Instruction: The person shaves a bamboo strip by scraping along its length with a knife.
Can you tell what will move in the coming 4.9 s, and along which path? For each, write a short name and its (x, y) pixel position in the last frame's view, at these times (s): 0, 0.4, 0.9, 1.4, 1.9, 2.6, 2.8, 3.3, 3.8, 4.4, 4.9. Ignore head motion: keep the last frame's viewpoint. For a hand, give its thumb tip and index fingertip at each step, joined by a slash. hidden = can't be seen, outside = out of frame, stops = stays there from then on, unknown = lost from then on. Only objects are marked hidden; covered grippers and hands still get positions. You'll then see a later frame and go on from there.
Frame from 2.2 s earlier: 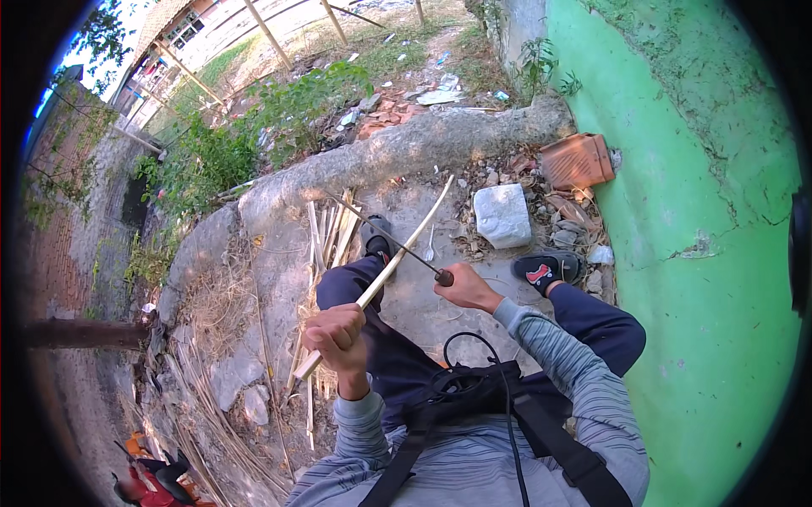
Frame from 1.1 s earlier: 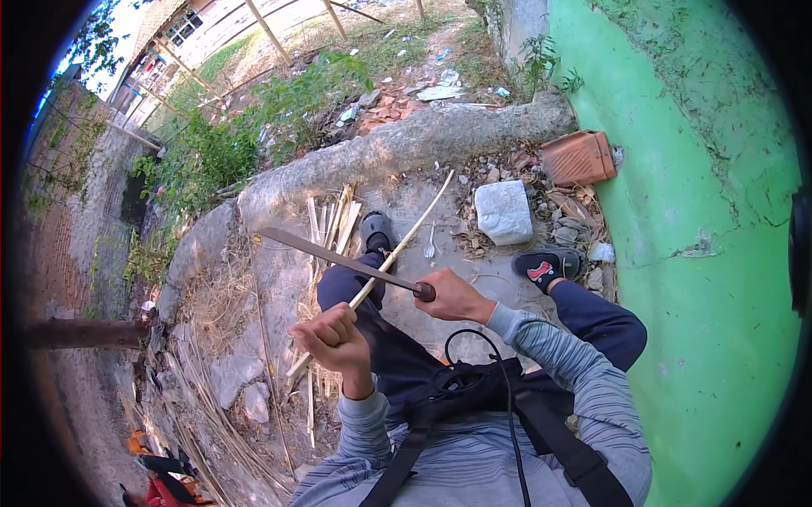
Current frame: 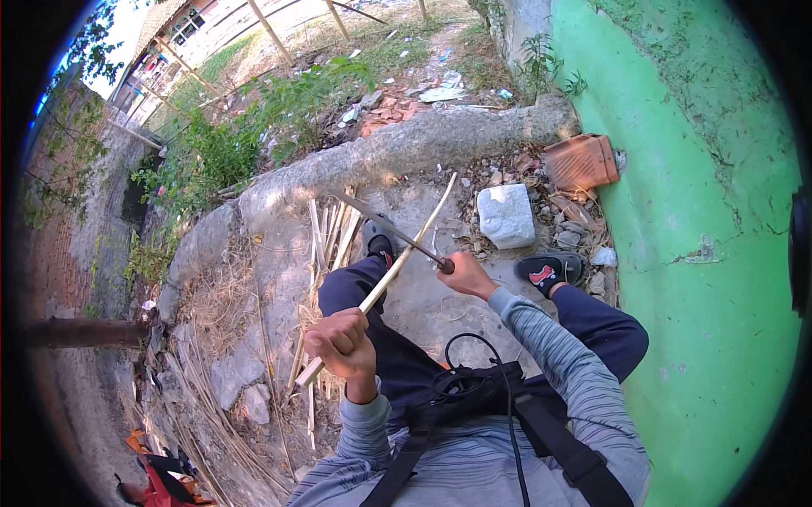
long bamboo strip: (384, 280) (374, 272) (353, 258) (349, 255) (322, 270) (308, 315) (292, 338) (257, 359) (244, 359) (195, 336) (312, 338)
long knife with wooden handle: (397, 233) (389, 230) (397, 218) (419, 210) (409, 211) (387, 214) (429, 202) (441, 203) (506, 235) (516, 281) (520, 264)
left hand: (306, 335)/(340, 354) (280, 334)/(322, 349) (246, 317)/(287, 336) (237, 311)/(275, 330) (194, 327)/(234, 347) (129, 399)/(178, 420) (110, 457)/(154, 473) unknown
right hand: (440, 276)/(443, 274) (429, 273)/(436, 273) (429, 263)/(433, 262) (443, 250)/(449, 250) (433, 254)/(440, 255) (431, 264)/(435, 263) (452, 254)/(457, 254) (461, 257)/(468, 257) (503, 276)/(508, 279) (512, 302)/(518, 306) (517, 304)/(525, 310)

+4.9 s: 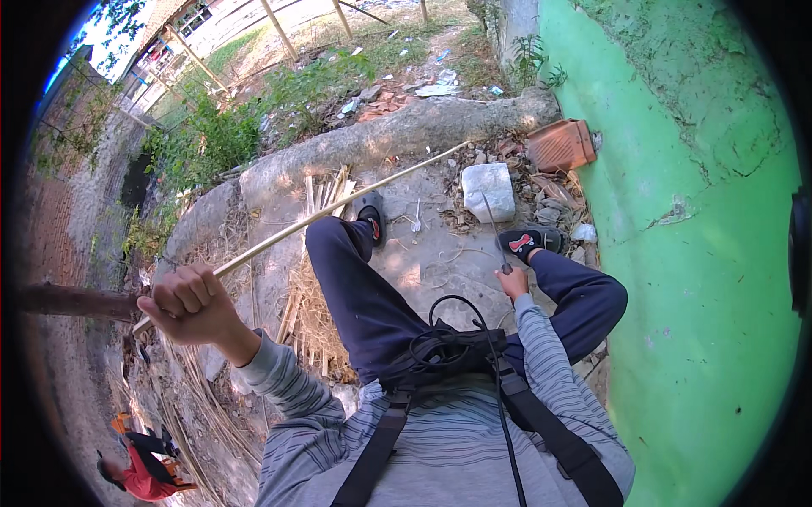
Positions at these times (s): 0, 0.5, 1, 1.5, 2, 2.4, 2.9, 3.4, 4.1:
long bamboo strip: (294, 227) (358, 239) (383, 243) (392, 239) (391, 240) (396, 235) (392, 232) (381, 224) (375, 213)
long knife with wooden handle: (496, 233) (456, 213) (365, 242) (370, 243) (364, 250) (385, 224) (385, 226) (382, 218) (414, 195)
left hand: (135, 306)/(178, 319) (295, 285)/(300, 304) (365, 307)/(352, 317) (388, 319)/(364, 320) (389, 320)/(365, 319) (395, 320)/(370, 320) (380, 312)/(358, 316) (340, 284)/(344, 313) (311, 262)/(324, 300)
right hand: (493, 271)/(502, 278) (475, 251)/(479, 267) (431, 261)/(442, 266) (436, 258)/(444, 268) (432, 268)/(444, 267) (446, 262)/(450, 260) (447, 260)/(451, 256) (435, 258)/(439, 256) (441, 240)/(446, 239)

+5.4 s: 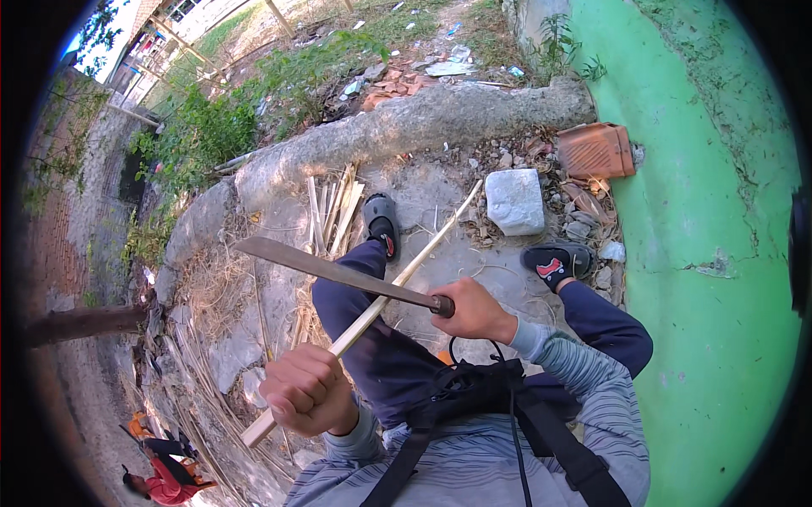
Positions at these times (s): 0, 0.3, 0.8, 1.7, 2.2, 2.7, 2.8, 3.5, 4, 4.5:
long bamboo strip: (372, 313) (381, 320) (372, 315) (378, 297) (372, 285) (359, 270) (356, 267) (347, 250) (353, 251) (337, 265)
long knife with wooden handle: (348, 275) (373, 266) (389, 239) (436, 211) (446, 201) (449, 195) (445, 193) (445, 204) (479, 208) (458, 207)
left hand: (265, 398)/(300, 408) (298, 421)/(314, 418) (277, 400)/(298, 407) (256, 384)/(281, 396) (239, 369)/(268, 386) (213, 348)/(246, 368) (210, 345)/(243, 365) (189, 324)/(220, 346) (190, 322)/(221, 345) (187, 366)/(232, 336)
right hand: (440, 317)/(440, 309) (455, 314)/(455, 307) (450, 300)/(455, 295) (465, 263)/(472, 261) (467, 252)/(474, 250) (472, 247)/(476, 245) (475, 238)/(480, 237) (476, 241)/(480, 240) (493, 248)/(498, 250) (483, 249)/(488, 265)

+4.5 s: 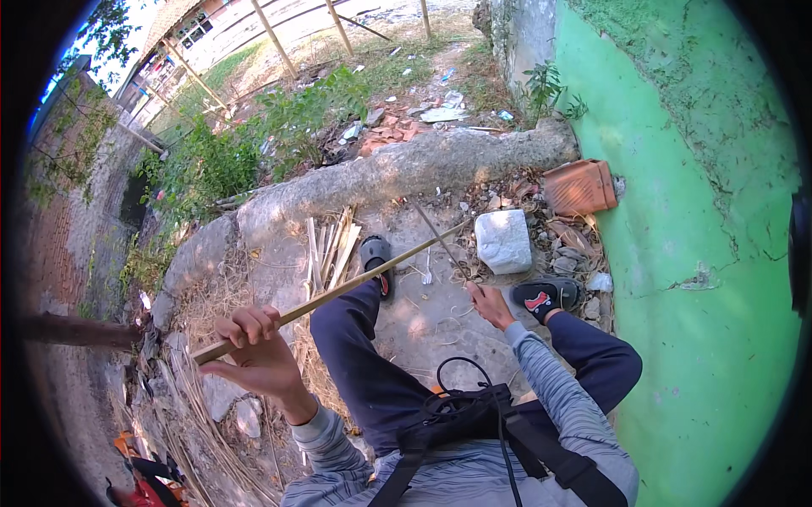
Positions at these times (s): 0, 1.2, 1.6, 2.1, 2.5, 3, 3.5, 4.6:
long bamboo strip: (336, 292) (391, 353) (396, 356) (386, 345) (378, 337) (367, 326) (359, 308) (362, 294)
long knife with wooden handle: (447, 248) (382, 297) (364, 306) (368, 289) (382, 276) (385, 268) (397, 256) (495, 285)
left hand: (197, 371)/(240, 348) (291, 413)/(335, 410) (302, 421)/(343, 415) unknown
right hand: (471, 286)/(476, 302) (452, 350)/(456, 343) (446, 360)/(451, 352) (436, 343)/(441, 335) (437, 333)/(446, 330) (439, 313)/(446, 310) (437, 300)/(442, 296) (495, 319)/(504, 323)

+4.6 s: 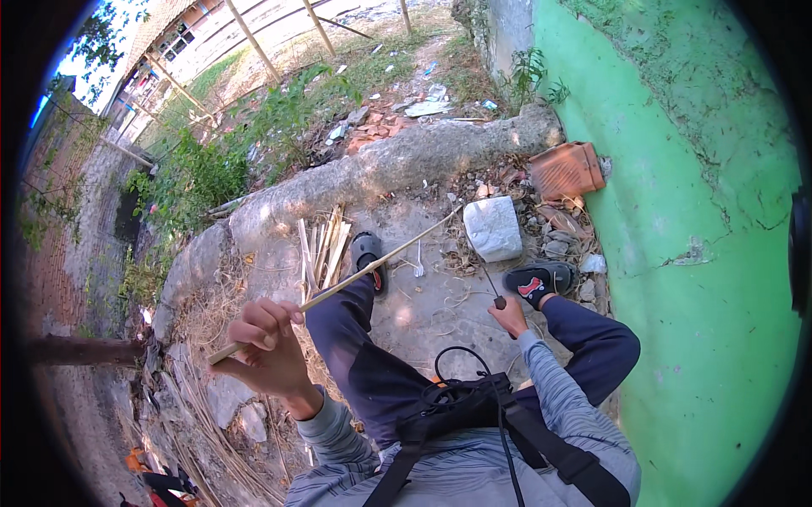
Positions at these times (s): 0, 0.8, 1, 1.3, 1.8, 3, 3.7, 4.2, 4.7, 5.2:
long bamboo strip: (343, 284) (362, 359) (364, 364) (362, 357) (354, 338) (387, 405) (371, 391) (364, 382) (364, 382) (338, 368)
long knife with wooden handle: (486, 273) (439, 262) (420, 278) (397, 274) (449, 255) (440, 294) (437, 292) (461, 291) (484, 303) (456, 243)
left hand: (206, 372)/(265, 348) (245, 442)/(295, 414) (273, 474)/(311, 427) (277, 469)/(307, 423) (226, 452)/(264, 410) outside/(248, 479) (178, 486)/(234, 459) (172, 474)/(225, 449) (177, 476)/(195, 401) (202, 485)/(238, 451)
right hand: (488, 306)/(498, 310) (464, 324)/(478, 324) (463, 330)/(469, 324) (445, 324)/(450, 319) (456, 303)/(463, 301) (458, 351)/(467, 351) (462, 344)/(469, 345) (470, 339)/(474, 339) (479, 331)/(484, 339) (455, 316)/(455, 305)

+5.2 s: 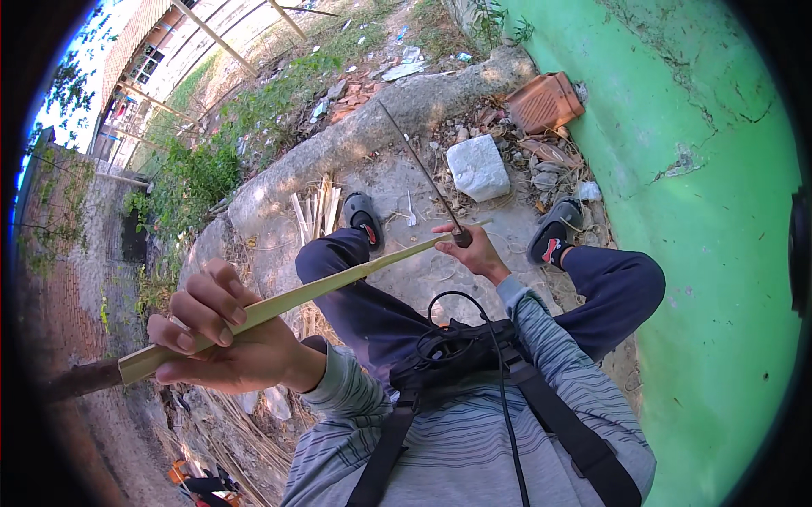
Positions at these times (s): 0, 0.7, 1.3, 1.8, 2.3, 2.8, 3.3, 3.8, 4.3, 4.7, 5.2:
long bamboo strip: (308, 293) (306, 287) (314, 280) (312, 282) (313, 280) (315, 276) (314, 275) (306, 283) (309, 274) (311, 274) (313, 264)
long knife with wooden handle: (428, 175) (429, 175) (418, 233) (418, 236) (434, 228) (457, 228) (468, 230) (463, 245) (447, 228) (412, 234) (434, 236)
left hand: (159, 385)/(187, 341) (392, 240)/(406, 254) (361, 239)/(387, 257) (353, 238)/(377, 262) (351, 240)/(376, 261) (349, 238)/(374, 260) (347, 237)/(370, 260) (342, 240)/(365, 264) (359, 233)/(371, 246) (376, 231)/(378, 233) (370, 223)/(382, 249)
right hand: (438, 246)/(438, 237) (442, 242)/(447, 239) (452, 287)/(452, 284) (455, 285)/(456, 283) (459, 279)/(460, 277) (470, 275)/(473, 275) (481, 275)/(485, 276) (477, 277)/(481, 277) (467, 277)/(468, 276) (461, 277)/(455, 275) (476, 289)/(470, 286)

